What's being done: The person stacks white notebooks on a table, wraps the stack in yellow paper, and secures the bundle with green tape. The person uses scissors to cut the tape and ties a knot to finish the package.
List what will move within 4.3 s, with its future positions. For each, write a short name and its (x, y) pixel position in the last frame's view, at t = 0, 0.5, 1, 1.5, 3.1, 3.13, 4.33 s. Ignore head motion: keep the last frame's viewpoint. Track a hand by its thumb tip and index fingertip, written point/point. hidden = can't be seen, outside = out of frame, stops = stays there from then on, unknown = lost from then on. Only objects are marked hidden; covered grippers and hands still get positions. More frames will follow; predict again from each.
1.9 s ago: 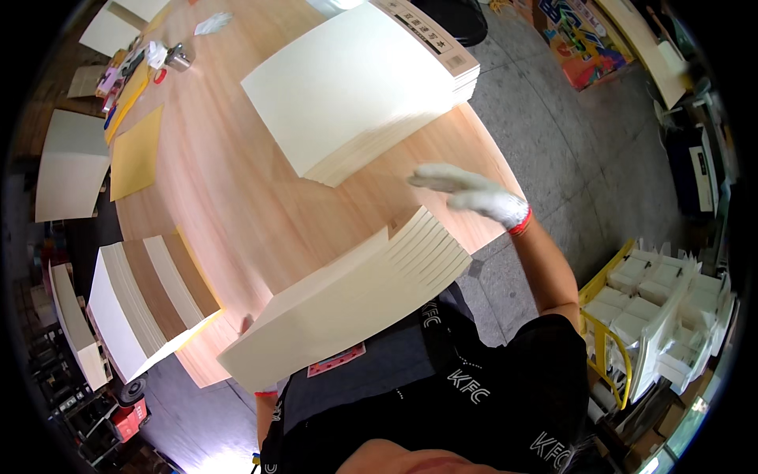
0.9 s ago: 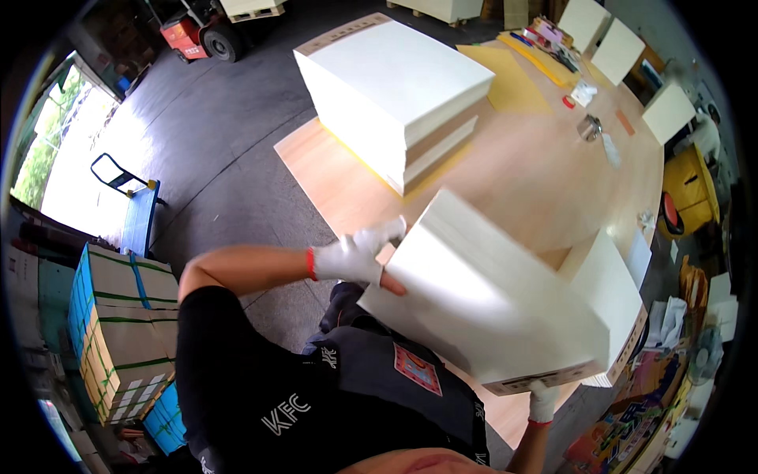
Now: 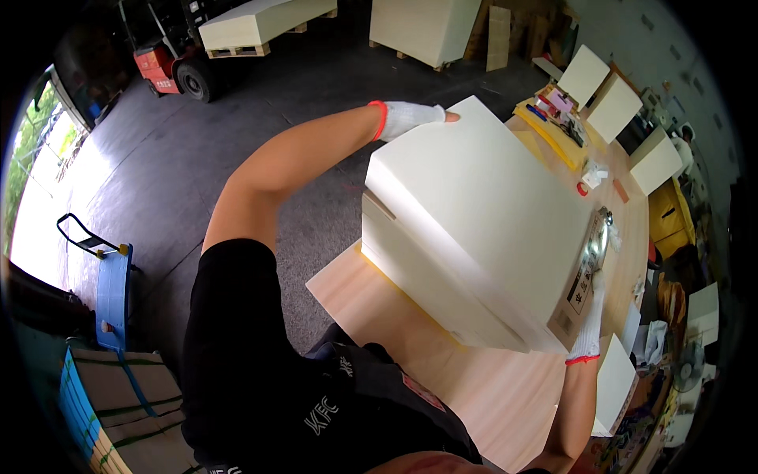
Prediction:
left hand: (463, 116)/(460, 133) (446, 132)/(435, 138) (425, 118)/(431, 132) (423, 116)/(432, 131) (433, 124)/(437, 137) (432, 124)/(437, 137) (426, 124)/(436, 137)
right hand: (599, 270)/(577, 263) (603, 274)/(578, 265) (593, 280)/(573, 263) (585, 272)/(559, 273) (593, 279)/(570, 266) (592, 279)/(570, 266) (588, 286)/(574, 279)

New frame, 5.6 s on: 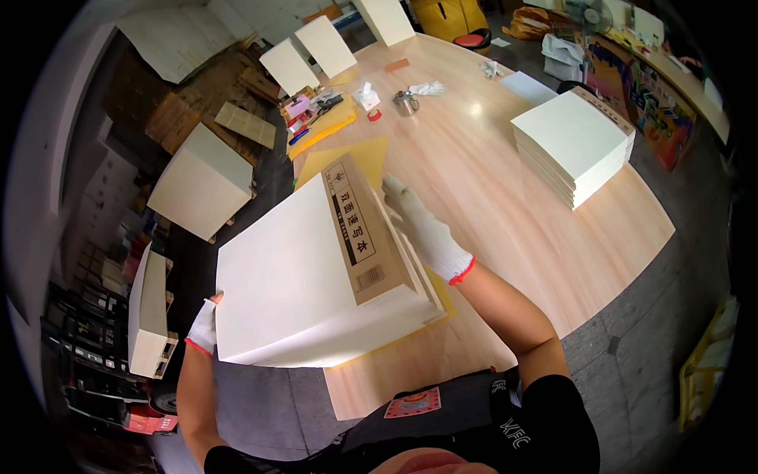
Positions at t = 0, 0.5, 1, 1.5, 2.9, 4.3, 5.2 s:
bundle of white notebooks: (310, 267) (318, 272) (324, 266) (330, 266) (416, 326) (274, 312) (274, 312)
tall stack of white notebooks: (373, 335) (373, 335) (373, 335) (373, 335) (358, 350) (311, 291) (311, 291)
left hand: (223, 289)/(235, 292) (225, 291)/(242, 291) (242, 280)/(259, 283) (227, 299)/(245, 292) (330, 294)/(336, 289) (147, 269)/(147, 278) (279, 201)/(283, 198)
right hand: (402, 189)/(390, 181) (359, 168)/(355, 176) (380, 155)/(366, 180) (482, 249)/(480, 188) unknown

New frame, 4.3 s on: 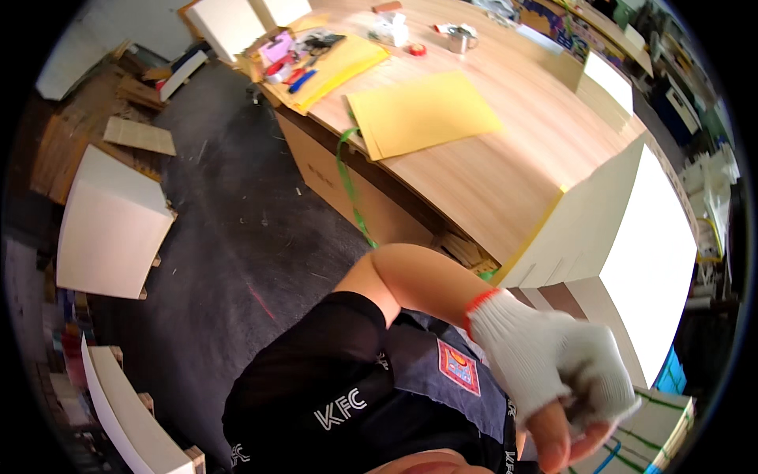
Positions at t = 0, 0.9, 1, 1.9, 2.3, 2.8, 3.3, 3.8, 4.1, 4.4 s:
yellow paper sheet: (420, 113) (420, 113) (420, 113) (421, 112) (429, 111) (449, 144) (503, 133) (653, 227) (649, 257) (636, 259)
left hand: outside (405, 150)/(413, 144) (384, 148)/(396, 143) (383, 151)/(392, 151) (410, 150)/(414, 148) (430, 202)/(436, 188) (448, 135)/(448, 131) (643, 124)/(653, 86) (656, 179)/(679, 163) (659, 206)/(666, 180)
right hand: (586, 381)/(581, 376) (455, 339)/(451, 346) (453, 342)/(448, 350) (456, 341)/(450, 347) (457, 275)/(461, 269) (477, 217)/(478, 215) (593, 209)/(596, 202) (674, 345)/(651, 356) (660, 350)/(635, 365) (658, 352)/(634, 370)

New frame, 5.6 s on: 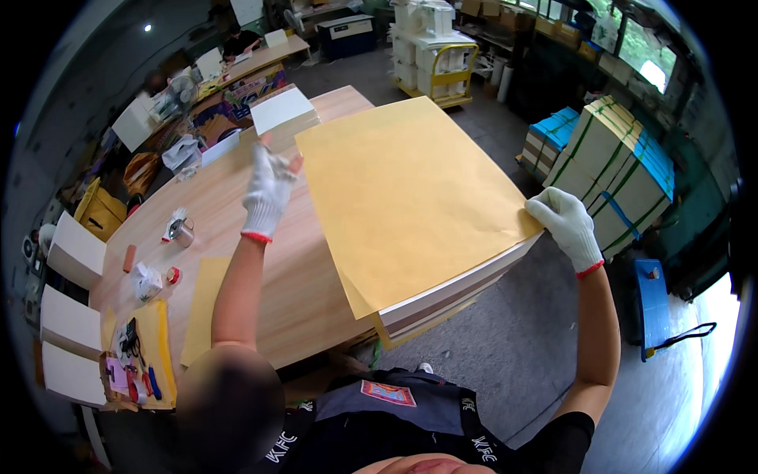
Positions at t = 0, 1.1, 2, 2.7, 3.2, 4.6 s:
yellow paper sheet: (409, 199) (405, 174) stops
yellow paper sheet: (204, 306) (204, 306) (219, 321) (225, 313) (239, 345) (441, 202)
left hand: (296, 152)/(279, 134) (266, 320)/(255, 312) (241, 374)/(243, 361) (246, 364)/(247, 354) (222, 384)/(225, 377) (391, 220)/(410, 189)
right hand: (532, 204)/(536, 211) (537, 314)/(547, 314) (415, 371)/(422, 366) (372, 373)/(377, 367) (298, 375)/(270, 324) (527, 166)/(523, 173)

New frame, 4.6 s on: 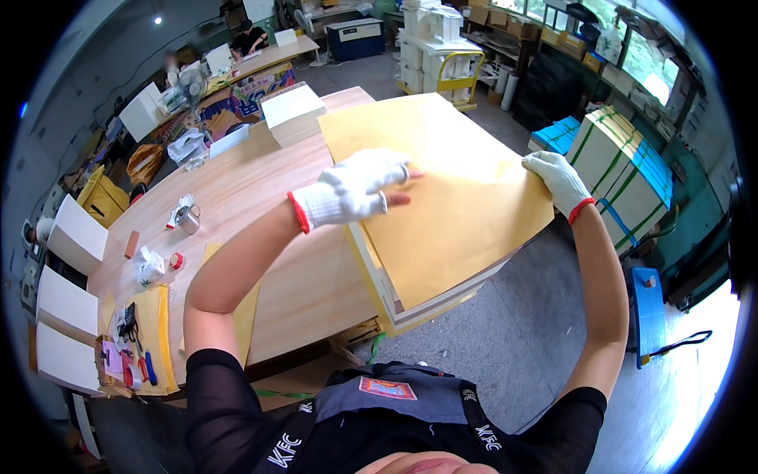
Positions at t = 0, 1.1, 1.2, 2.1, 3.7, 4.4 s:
yellow paper sheet: (444, 196) (436, 192) (431, 198) (419, 181) stops
green strapping tape: (278, 393) (278, 393) (278, 393) (278, 393) (378, 463) (380, 472)
left hand: (401, 202)/(419, 174) (396, 240)/(405, 191) (393, 259)/(408, 193) (203, 375)/(193, 373) outside outside
right hand: (525, 160)/(522, 167) (507, 194)/(517, 166) (504, 194)/(510, 173) (450, 365)/(447, 369) (377, 420)/(385, 422) (340, 426)/(334, 423)

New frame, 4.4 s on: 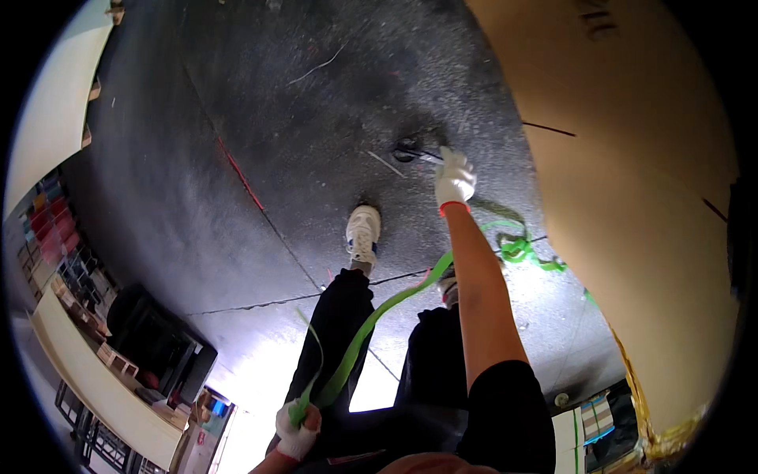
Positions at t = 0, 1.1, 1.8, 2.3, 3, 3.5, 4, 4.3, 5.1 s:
green strapping tape: (367, 326) (657, 394) hidden hidden hidden hidden hidden hidden hidden

